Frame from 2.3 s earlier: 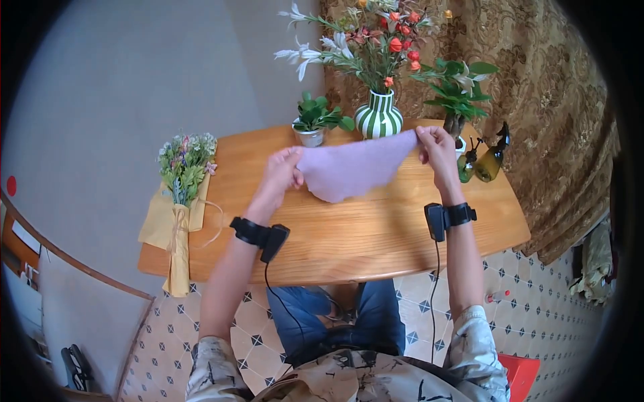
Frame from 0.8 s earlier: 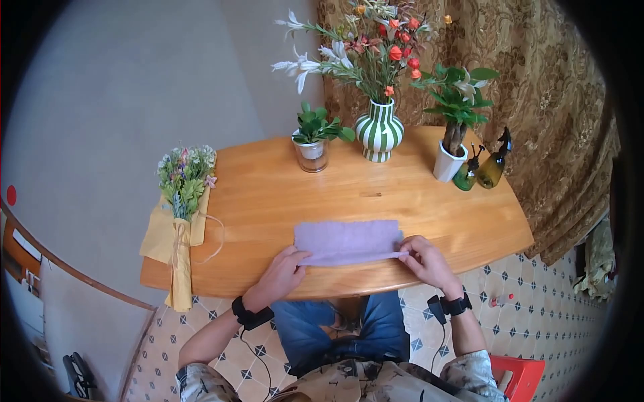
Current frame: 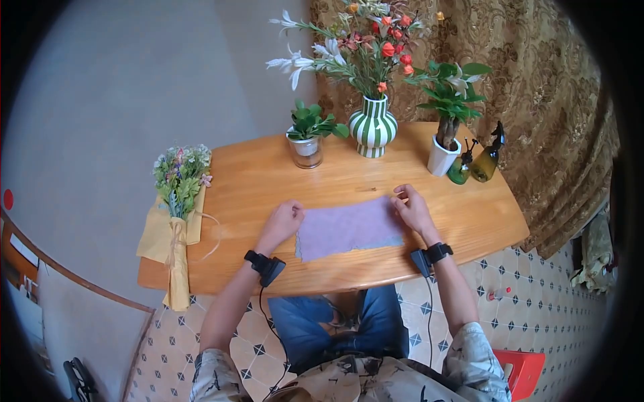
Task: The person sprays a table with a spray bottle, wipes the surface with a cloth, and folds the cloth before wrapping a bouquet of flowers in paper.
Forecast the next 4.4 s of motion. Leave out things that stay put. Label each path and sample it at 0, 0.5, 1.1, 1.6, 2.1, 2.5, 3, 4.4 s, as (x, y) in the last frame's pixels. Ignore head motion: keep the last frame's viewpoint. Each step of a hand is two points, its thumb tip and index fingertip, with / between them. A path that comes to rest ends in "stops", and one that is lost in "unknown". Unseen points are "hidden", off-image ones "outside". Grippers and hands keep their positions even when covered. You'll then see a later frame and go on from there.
purple cleaning cloth: (349, 227) (346, 225) (349, 218) (382, 199) (348, 206) (303, 217) (313, 215) (339, 217)
left hand: (306, 214)/(302, 212) (334, 246)/(331, 216) (329, 235)/(321, 206) (264, 189)/(276, 187) (257, 187)/(273, 189) (258, 189)/(267, 189) (263, 192)/(269, 190) (359, 229)/(367, 211)
right hand: (392, 199)/(396, 196) (348, 241)/(348, 214) (364, 222)/(360, 201) (390, 203)/(392, 185) (342, 218)/(345, 193) (291, 233)/(289, 208) (335, 199)/(333, 186) (418, 155)/(406, 155)

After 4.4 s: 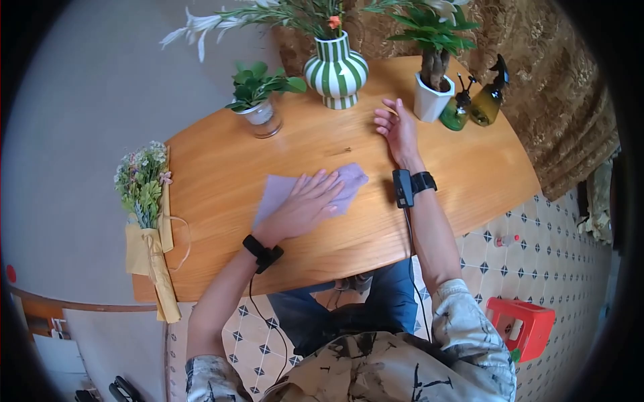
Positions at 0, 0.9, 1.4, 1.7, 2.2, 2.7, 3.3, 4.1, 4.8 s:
purple cleaning cloth: (307, 197) (280, 199) (315, 182) (370, 164) (322, 176) (349, 168) (456, 159) (480, 163) (434, 165)
left hand: (333, 208)/(340, 183) (264, 201)/(255, 178) (271, 211)/(256, 178) (271, 211)/(255, 178) unknown
right hand: (399, 102)/(383, 102) (295, 193)/(289, 173) (344, 179)/(328, 176) (405, 165)/(387, 160) (323, 177)/(307, 171) (365, 165)/(352, 160) (463, 163)/(458, 153) (503, 168)/(497, 160) (441, 169)/(434, 161)

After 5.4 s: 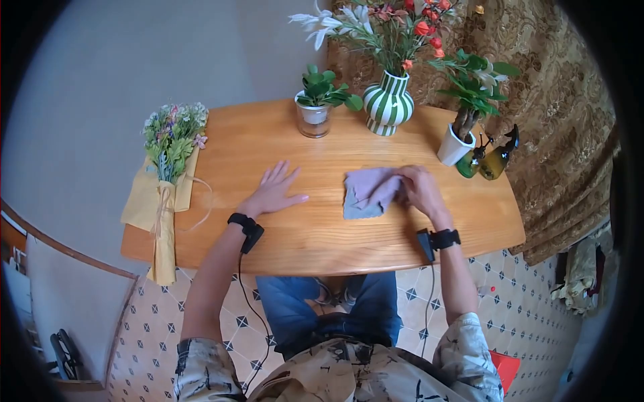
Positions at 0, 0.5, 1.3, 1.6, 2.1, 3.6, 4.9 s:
purple cleaning cloth: (374, 191) (385, 196) (379, 194) (378, 192) (384, 198) (352, 205) (355, 204)
right hand: (406, 180)/(396, 172) (413, 207)/(404, 197) (374, 204)/(372, 194) (382, 201)/(386, 190) (412, 213)/(417, 205) (348, 240)/(362, 232) (381, 184)/(386, 182)

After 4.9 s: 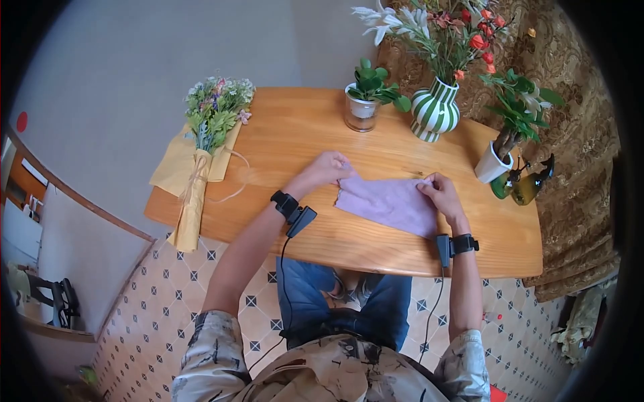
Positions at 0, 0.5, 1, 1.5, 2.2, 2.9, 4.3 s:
purple cleaning cloth: (390, 203) (397, 160) (357, 197) (348, 194) (336, 169) (346, 201) (349, 203)
left hand: (353, 168)/(349, 166) (349, 142)/(352, 123) (316, 188)/(328, 167) (299, 199)/(310, 179) (286, 163)/(293, 145) (297, 221)/(300, 206) (298, 209)/(303, 196)
right hand: (419, 188)/(423, 188) (453, 154)/(451, 147) (407, 219)/(394, 207) (381, 169)/(377, 158) (376, 155)/(380, 146) (384, 202)/(381, 185) (384, 180)/(384, 175)

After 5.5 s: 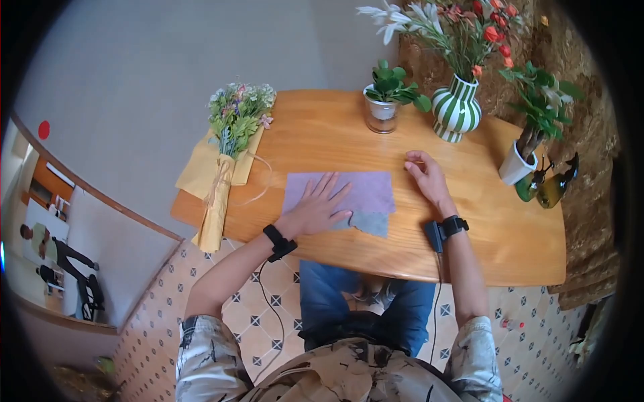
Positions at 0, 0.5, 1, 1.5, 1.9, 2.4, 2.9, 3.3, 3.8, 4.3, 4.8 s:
purple cleaning cloth: (342, 199) (330, 152) (319, 121) (368, 185) (386, 194) (453, 217) (504, 233) stops
bouquet wrapped in yellow paper: (226, 157) (226, 157) (226, 157) (226, 157) (226, 157) (226, 157) (226, 157) (226, 157) (224, 158) (226, 159) (244, 154)
left hand: (347, 215)/(348, 186) (339, 154)/(331, 138) (332, 121)/(317, 113) (385, 201)/(397, 178) (392, 213)/(400, 191) (369, 208)/(367, 183) (331, 181)/(326, 163) (218, 185)/(203, 180) (214, 191)/(208, 194) (221, 174)/(222, 183) (228, 168)/(228, 184)
right hand: (408, 166)/(409, 157) (431, 157)/(428, 154) (434, 155)/(431, 154) (447, 151)/(443, 150) (416, 196)/(416, 178) (494, 225)/(492, 217) (515, 211)/(514, 203) (419, 187)/(417, 183) stops

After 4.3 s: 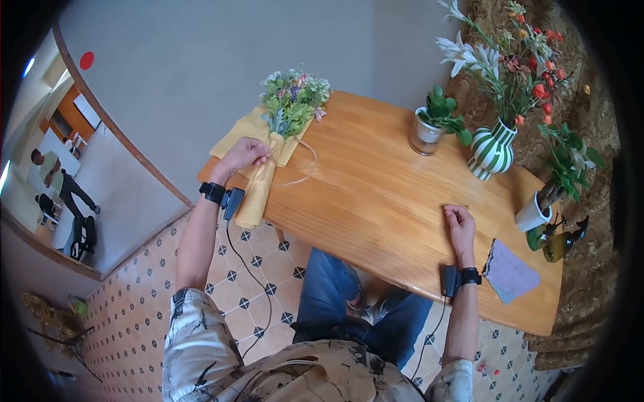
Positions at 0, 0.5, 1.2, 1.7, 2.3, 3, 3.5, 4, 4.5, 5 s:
bouquet wrapped in yellow paper: (277, 137) (294, 138) (296, 136) (305, 118) (352, 116) (362, 130) (360, 128) (337, 123) (289, 123) (285, 135)
left hand: (269, 149)/(268, 158) (276, 145)/(271, 161) (306, 139)/(298, 151) (310, 122)/(314, 124) (362, 133)/(360, 128) (372, 149)/(367, 137) (370, 144)/(366, 136) (342, 138)/(340, 132) (290, 132)/(292, 131) (282, 139)/(276, 144)

